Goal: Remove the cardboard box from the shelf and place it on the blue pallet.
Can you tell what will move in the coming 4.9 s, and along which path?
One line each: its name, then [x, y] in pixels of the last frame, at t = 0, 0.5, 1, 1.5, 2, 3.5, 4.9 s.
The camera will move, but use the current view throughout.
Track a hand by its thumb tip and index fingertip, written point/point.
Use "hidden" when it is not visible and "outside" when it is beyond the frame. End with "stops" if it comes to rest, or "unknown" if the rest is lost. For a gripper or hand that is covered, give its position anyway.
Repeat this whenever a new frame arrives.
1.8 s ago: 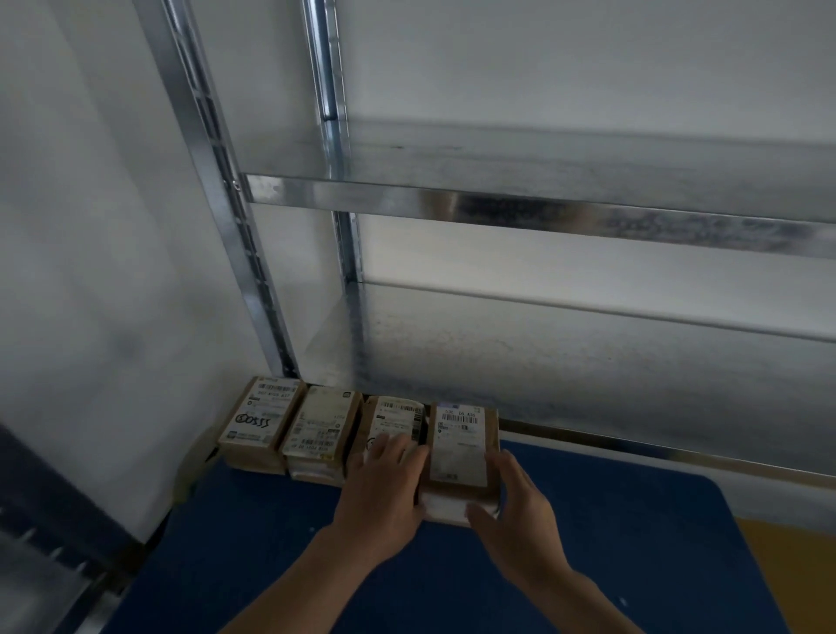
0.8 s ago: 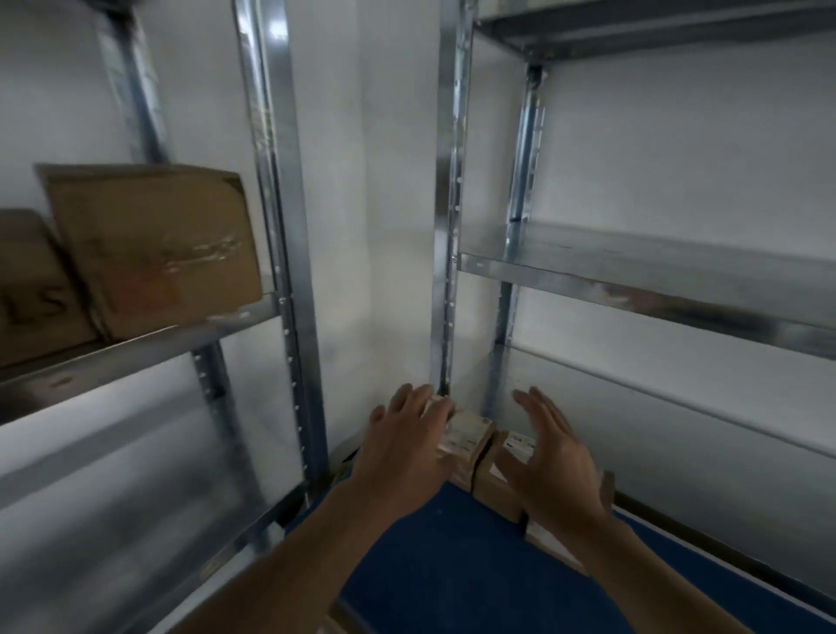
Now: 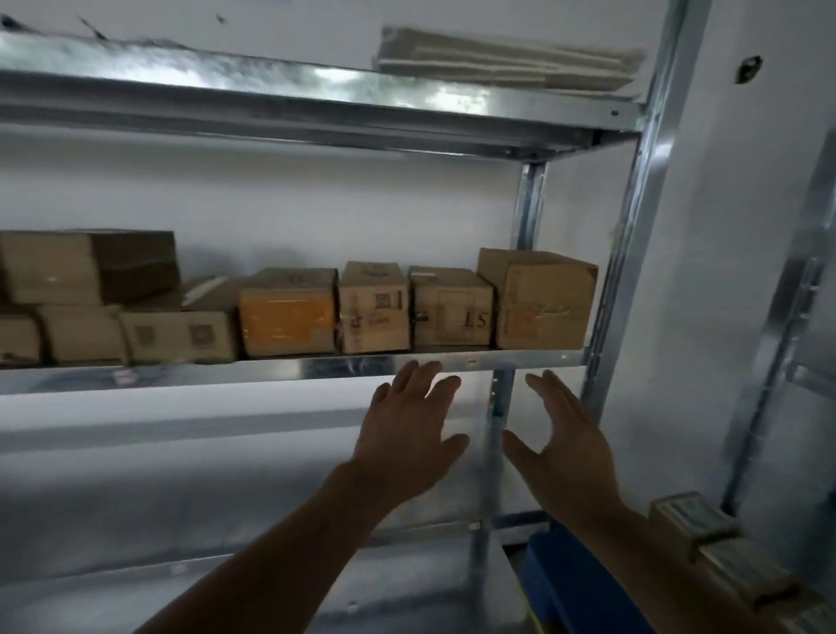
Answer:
medium cardboard box with label marked 0325: [89, 265] [89, 265] [89, 265] [79, 259] [86, 243] [467, 328] outside
left hand: [471, 428]/[459, 367] [238, 379]/[228, 325] [35, 295]/[20, 244] [22, 260]/outside [35, 245]/[16, 222] [420, 349]/[416, 308] outside
right hand: [498, 431]/[525, 375] [264, 374]/[300, 315] [90, 310]/[125, 249] [40, 254]/[84, 212] [40, 246]/[72, 212] [479, 360]/[517, 312] outside

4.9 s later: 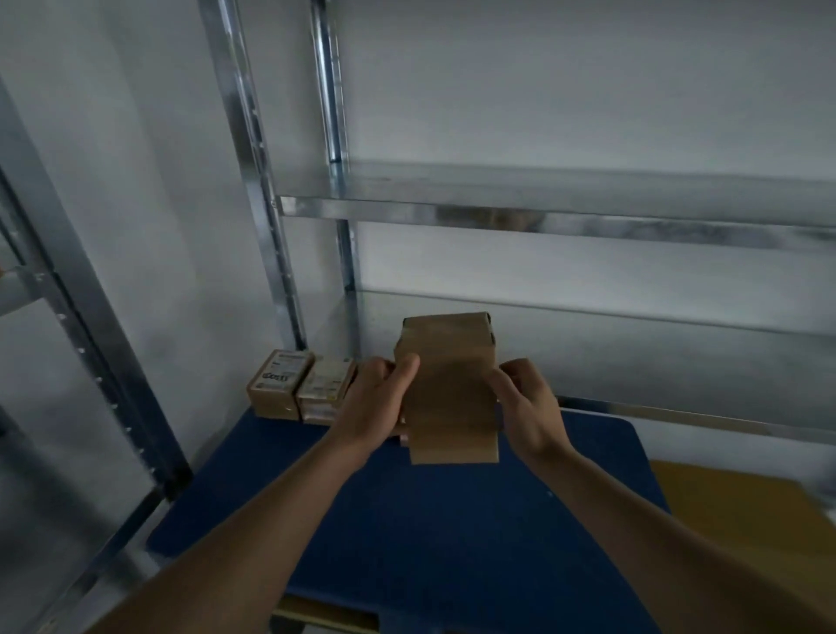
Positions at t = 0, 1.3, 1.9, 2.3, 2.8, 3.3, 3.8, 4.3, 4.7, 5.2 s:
medium cardboard box with label marked 0325: [449, 387] [488, 442] [485, 453] [476, 464] [412, 497] [467, 503] [546, 444] [527, 402] [520, 398] [517, 399]
left hand: [423, 344]/[412, 380] [459, 411]/[459, 418] [456, 432]/[462, 427] [432, 447]/[451, 438] [350, 494]/[370, 476] [413, 508]/[414, 485] [509, 459]/[511, 429] [479, 423]/[487, 394] [475, 419]/[480, 390] [474, 418]/[478, 390]
right hand: [480, 362]/[485, 379] [530, 419]/[520, 437] [525, 451]/[519, 438] [524, 463]/[516, 445] [444, 507]/[460, 462] [502, 522]/[512, 488] [563, 473]/[581, 441] [546, 426]/[554, 392] [541, 425]/[547, 391] [538, 427]/[543, 393]

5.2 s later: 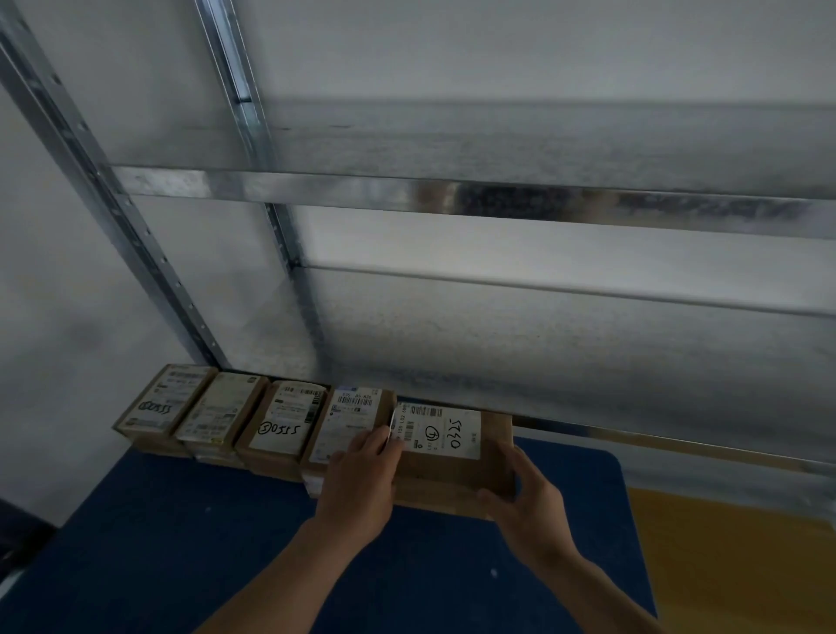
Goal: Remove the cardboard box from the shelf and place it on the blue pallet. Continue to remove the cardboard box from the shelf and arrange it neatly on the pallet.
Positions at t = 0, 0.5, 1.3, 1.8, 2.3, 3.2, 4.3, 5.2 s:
left hand: [397, 475]/[405, 434] [392, 471]/[400, 432] [206, 535]/[182, 453] outside unknown
right hand: [480, 492]/[493, 439] [479, 500]/[482, 454] [235, 536]/[284, 431] outside unknown

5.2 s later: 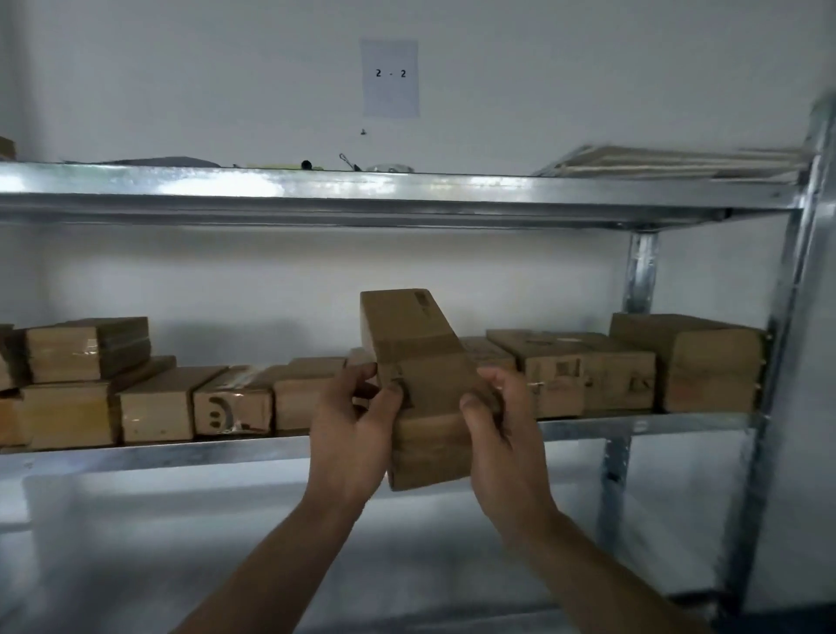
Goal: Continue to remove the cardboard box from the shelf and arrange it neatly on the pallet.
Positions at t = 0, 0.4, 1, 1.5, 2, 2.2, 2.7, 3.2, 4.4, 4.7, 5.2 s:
long cardboard box with label marked X: [421, 386] [646, 443] outside outside outside outside outside outside outside outside outside
left hand: [396, 378]/[399, 368] [723, 481]/[706, 451] outside outside outside/[835, 629] outside outside [826, 601]/[834, 600] [815, 607]/[830, 581] [812, 601]/[830, 579] [809, 603]/[826, 579]
right hand: [465, 393]/[465, 375] [823, 520]/[780, 460] outside outside outside outside outside outside outside outside outside

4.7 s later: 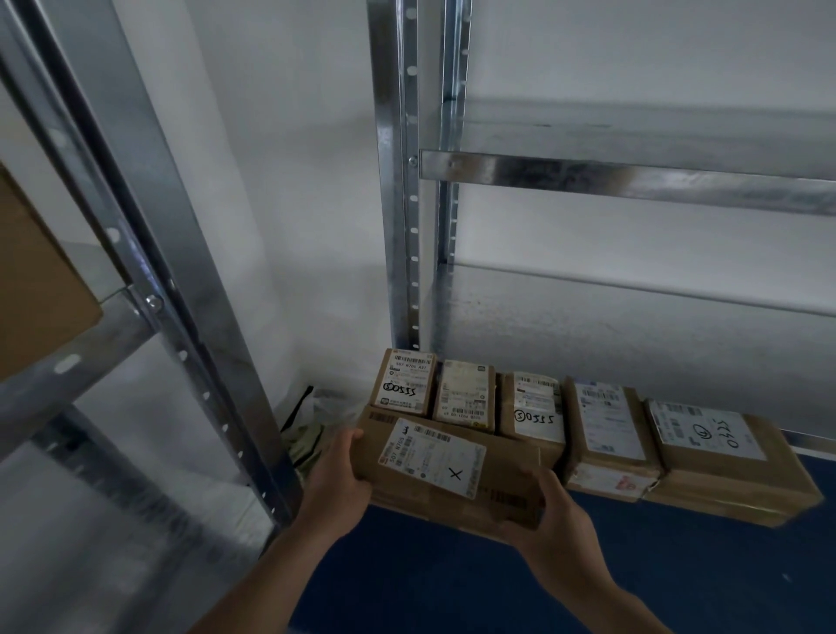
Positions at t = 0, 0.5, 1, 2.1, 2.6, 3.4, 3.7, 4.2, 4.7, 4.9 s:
long cardboard box with label marked X: [448, 473] [446, 468] [456, 500] stops
right hand: [496, 522]/[513, 467] [494, 514]/[513, 460] [507, 487]/[515, 424] unknown

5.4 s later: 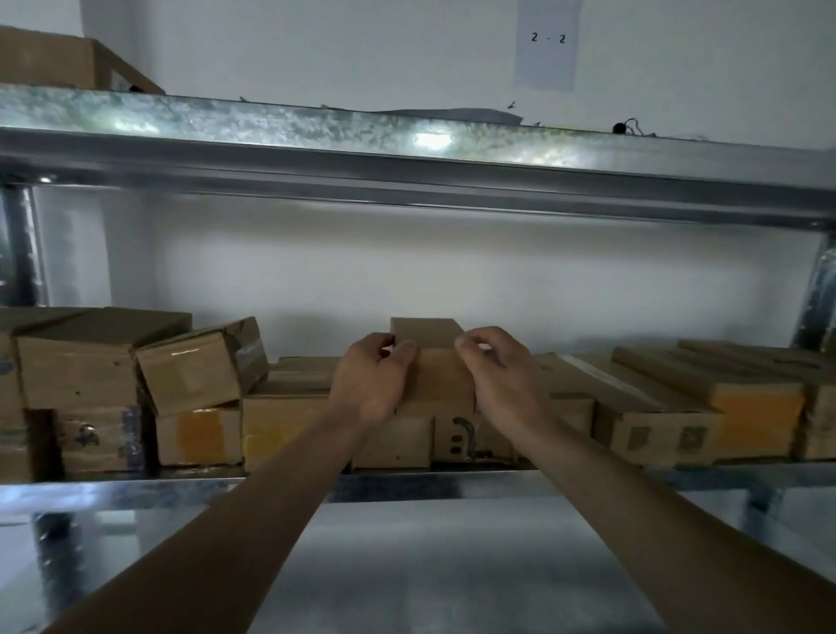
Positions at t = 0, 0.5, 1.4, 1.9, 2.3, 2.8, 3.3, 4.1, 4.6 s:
small cardboard box with label marked 0555: [432, 366] [610, 371] outside outside outside outside outside outside outside
left hand: [408, 332]/[400, 329] [582, 379]/[564, 341] outside outside outside outside outside outside outside
right hand: [460, 333]/[455, 345] [659, 384]/[667, 338] outside outside outside outside outside outside outside

